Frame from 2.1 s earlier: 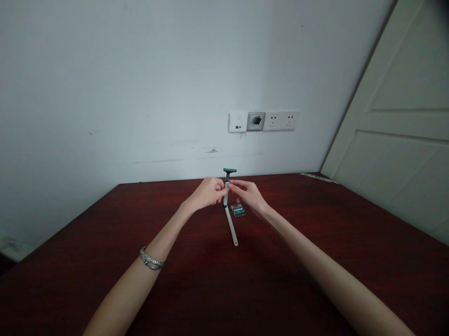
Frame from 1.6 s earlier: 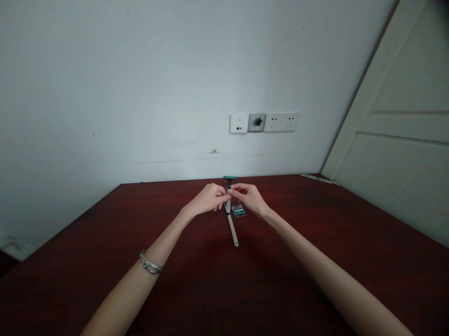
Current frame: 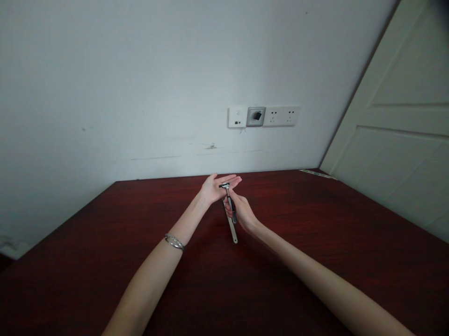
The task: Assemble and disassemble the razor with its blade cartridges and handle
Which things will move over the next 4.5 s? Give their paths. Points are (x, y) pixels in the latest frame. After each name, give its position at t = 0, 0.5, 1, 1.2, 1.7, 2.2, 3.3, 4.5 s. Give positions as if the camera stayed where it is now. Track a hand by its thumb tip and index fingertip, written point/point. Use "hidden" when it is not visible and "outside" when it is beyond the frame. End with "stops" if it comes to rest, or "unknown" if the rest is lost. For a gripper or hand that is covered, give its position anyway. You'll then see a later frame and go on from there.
dark razor blade cartridge: (224, 186) (223, 188) (224, 188) (224, 188) (227, 185) (227, 184) (226, 183) (213, 184)
left hand: (219, 174)/(234, 176) (222, 179)/(235, 181) (223, 179)/(236, 180) (225, 179)/(237, 180) (221, 181)/(223, 187) (224, 188)/(224, 191) (224, 189)/(224, 190) (216, 187)/(214, 189)

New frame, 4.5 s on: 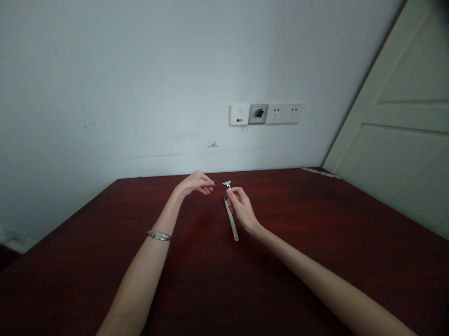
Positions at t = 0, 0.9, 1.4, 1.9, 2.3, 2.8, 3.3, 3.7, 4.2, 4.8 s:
grey and black razor handle: (232, 199) (229, 204) (228, 203) (227, 198) (229, 194) (227, 193) (218, 184) (218, 184) (217, 184) (224, 193)
dark razor blade cartridge: (214, 182) (203, 204) (202, 205) (202, 206) (202, 206) (202, 206) (202, 206) (202, 206) (202, 206) hidden
white toothbrush: (232, 220) (232, 220) (232, 220) (232, 220) (232, 220) (232, 220) (232, 220) (230, 220) (249, 172) (246, 188)
left hand: (217, 185)/(215, 188) (201, 203)/(203, 204) (202, 202)/(202, 202) (219, 191)/(215, 197) (224, 196)/(227, 198) (230, 197)/(231, 198) (222, 187)/(223, 188) (221, 187)/(222, 188) (220, 187)/(220, 187) (224, 196)/(225, 198)
right hand: (229, 192)/(229, 195) (226, 194)/(223, 197) (225, 194)/(224, 195) (229, 189)/(227, 191) (231, 186)/(230, 188) (236, 182)/(232, 185) (225, 221)/(234, 219) (229, 218)/(233, 221) (254, 176)/(253, 184) (249, 189)/(255, 195)

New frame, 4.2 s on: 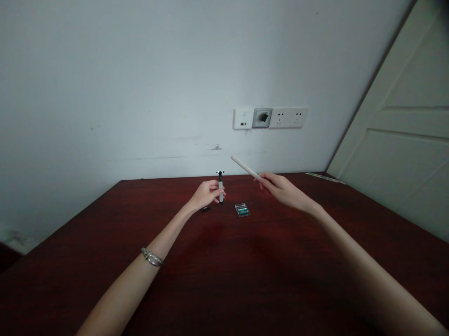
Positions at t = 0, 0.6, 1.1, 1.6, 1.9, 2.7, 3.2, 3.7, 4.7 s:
grey and black razor handle: (221, 188) (228, 196) (226, 193) stops
white toothbrush: (255, 175) (253, 192) (252, 190) (256, 184) (256, 184) (252, 193) (253, 190) (251, 189) (250, 189)
left hand: (225, 190)/(224, 191) (228, 199)/(229, 201) (227, 197)/(228, 198) stops
right hand: (260, 180)/(258, 188) (254, 193)/(260, 200) (254, 190)/(257, 195) (255, 187)/(261, 195) (256, 185)/(263, 196) (252, 191)/(259, 198) (254, 190)/(259, 197) stops

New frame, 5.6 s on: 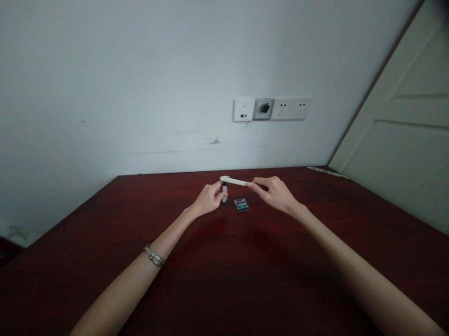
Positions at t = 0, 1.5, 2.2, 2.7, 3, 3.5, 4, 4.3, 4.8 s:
white toothbrush: (249, 185) (253, 182) (256, 177) (252, 182) (252, 183) (257, 180) (252, 186) (252, 186) (255, 182)
right hand: (251, 183)/(258, 192) (253, 184)/(240, 175) (256, 181)/(246, 174) (255, 184)/(245, 177) (254, 184)/(245, 177) (255, 183)/(247, 175) (252, 189)/(242, 181) (254, 187)/(244, 179) (256, 185)/(246, 176)

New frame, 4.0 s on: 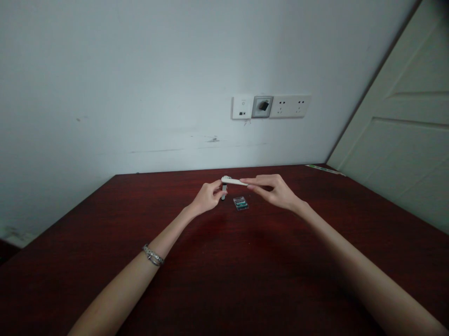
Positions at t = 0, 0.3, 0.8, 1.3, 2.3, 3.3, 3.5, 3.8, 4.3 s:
white toothbrush: (250, 185) (251, 184) (254, 180) (253, 181) (250, 183) (253, 181) (257, 178) stops
right hand: (251, 188)/(240, 179) (253, 186)/(243, 178) (255, 183)/(245, 175) (254, 183)/(244, 177) (250, 185)/(242, 176) (254, 183)/(247, 173) stops

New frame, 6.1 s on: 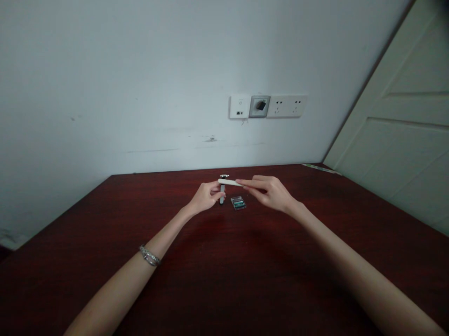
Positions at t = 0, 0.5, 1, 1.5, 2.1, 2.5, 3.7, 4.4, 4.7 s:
grey and black razor handle: (222, 189) (222, 188) (222, 188) (222, 187) (221, 186) (217, 182) stops
white toothbrush: (247, 186) (249, 182) (245, 184) (248, 182) (257, 178) (254, 183) (235, 224) stops
left hand: (225, 194)/(225, 193) (225, 193)/(225, 192) (225, 193)/(224, 192) (224, 192)/(224, 191) (225, 192)/(224, 190) (221, 186)/(220, 184) (221, 189)/(220, 188) (221, 188)/(220, 187) (224, 187)/(224, 186)
right hand: (249, 187)/(238, 178) (249, 185)/(239, 175) (248, 186)/(238, 176) (250, 185)/(240, 176) (257, 180)/(249, 172) (251, 184)/(249, 184) (232, 226)/(229, 226) (244, 206)/(238, 192) (244, 210)/(237, 189)

